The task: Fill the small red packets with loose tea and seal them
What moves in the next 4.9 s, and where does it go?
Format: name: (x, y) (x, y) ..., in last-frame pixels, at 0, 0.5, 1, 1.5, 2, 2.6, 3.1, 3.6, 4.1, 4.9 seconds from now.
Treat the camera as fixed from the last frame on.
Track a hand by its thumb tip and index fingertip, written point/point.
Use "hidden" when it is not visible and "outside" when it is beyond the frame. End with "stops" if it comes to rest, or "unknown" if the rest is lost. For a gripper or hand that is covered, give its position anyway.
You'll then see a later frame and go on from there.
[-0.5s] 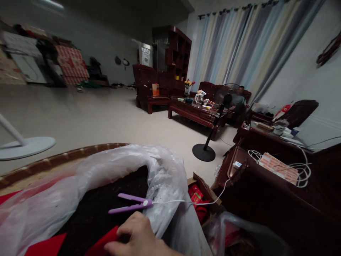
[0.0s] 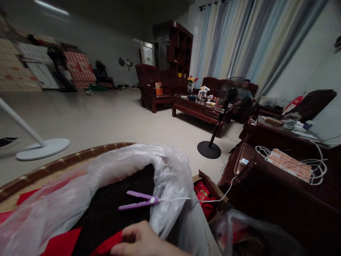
small red packet: (108, 245) (105, 255) (119, 238) (98, 252) (93, 255) (102, 247) (99, 249) (96, 253) (95, 254) (98, 247)
right hand: outside/(99, 253) (122, 230)/(117, 245) (122, 240)/(118, 244) (134, 208)/(127, 213) unknown

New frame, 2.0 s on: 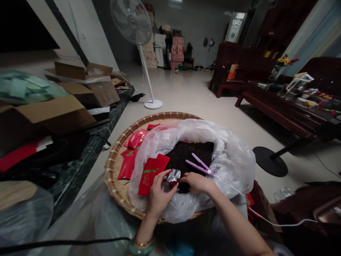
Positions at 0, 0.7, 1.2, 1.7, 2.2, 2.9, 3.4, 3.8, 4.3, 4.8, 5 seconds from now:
left hand: (175, 182)/(170, 171) (176, 181)/(172, 170) (177, 180)/(173, 169) (177, 182)/(173, 170) (177, 182)/(173, 170) (177, 181)/(172, 169) (175, 177)/(174, 175) (175, 178)/(174, 171) (171, 176)/(168, 169) (166, 174)/(165, 171) (167, 176)/(167, 174)

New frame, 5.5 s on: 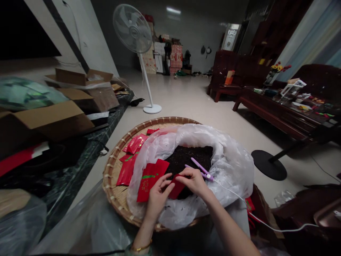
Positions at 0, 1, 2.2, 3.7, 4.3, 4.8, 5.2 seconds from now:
purple heat sealer: (201, 170) (193, 166) (183, 172) (192, 164) (202, 169) stops
small red packet: (177, 187) (166, 182) (176, 188) (178, 187) (178, 185) (89, 231) hidden
left hand: (173, 183)/(172, 179) (170, 179)/(169, 174) (173, 180)/(178, 185) (175, 182)/(178, 188) (172, 180)/(177, 187) (169, 181)/(168, 177) (150, 180)/(148, 171)
right hand: (176, 177)/(176, 179) (192, 170)/(193, 157) (186, 176)/(181, 170) (190, 165)/(188, 163) (186, 169)/(190, 174) (148, 187)/(148, 178) (193, 171)/(192, 170)

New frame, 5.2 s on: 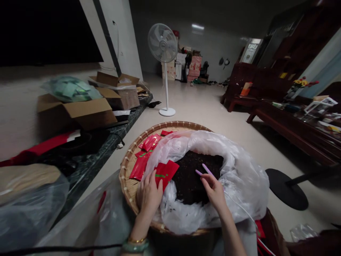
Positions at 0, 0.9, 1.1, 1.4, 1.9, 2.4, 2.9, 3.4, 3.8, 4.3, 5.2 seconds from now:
small red packet: (163, 176) (162, 181) (170, 181) (184, 185) (185, 186) (189, 189) (190, 191) (191, 191) (193, 190) (187, 186) (187, 186)
left hand: (160, 179)/(158, 171) (156, 177)/(154, 177) (163, 179)/(158, 176) (180, 188)/(173, 183) (183, 191)/(177, 186) (177, 187)/(177, 185) (176, 186)/(180, 185) (176, 185)/(178, 179) (185, 194)/(191, 182) (184, 189)/(181, 178) (184, 190)/(181, 178)
right hand: (202, 178)/(200, 177) (196, 187)/(193, 186) (186, 192)/(183, 186) (197, 184)/(193, 175) (195, 184)/(194, 179) (198, 187)/(195, 186) (192, 192)/(189, 191) (196, 189)/(185, 190) (193, 189)/(186, 195) (196, 194)/(189, 184) (199, 203)/(193, 194)

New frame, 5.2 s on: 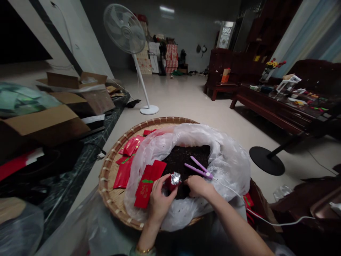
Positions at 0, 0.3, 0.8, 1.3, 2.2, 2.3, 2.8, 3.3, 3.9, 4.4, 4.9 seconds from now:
purple heat sealer: (200, 169) (200, 169) (200, 169) (200, 169) (200, 169) (200, 169) (200, 169) (200, 169) (200, 169) (200, 169) (194, 161)
left hand: (174, 185)/(170, 175) (175, 185)/(170, 175) (175, 185)/(170, 175) (174, 184)/(169, 175) (174, 185)/(171, 178) (173, 185)/(171, 178) (171, 181)/(173, 179) (173, 179)/(173, 177) (171, 179)/(174, 179) stops
right hand: (192, 193)/(185, 186) (191, 193)/(183, 187) (189, 185)/(184, 184) (176, 178)/(168, 173) (188, 175)/(192, 180) (188, 176)/(193, 180) (179, 179)/(180, 174) (177, 178)/(179, 180) (175, 174)/(180, 182) (182, 169)/(182, 168) (196, 169)/(194, 158)

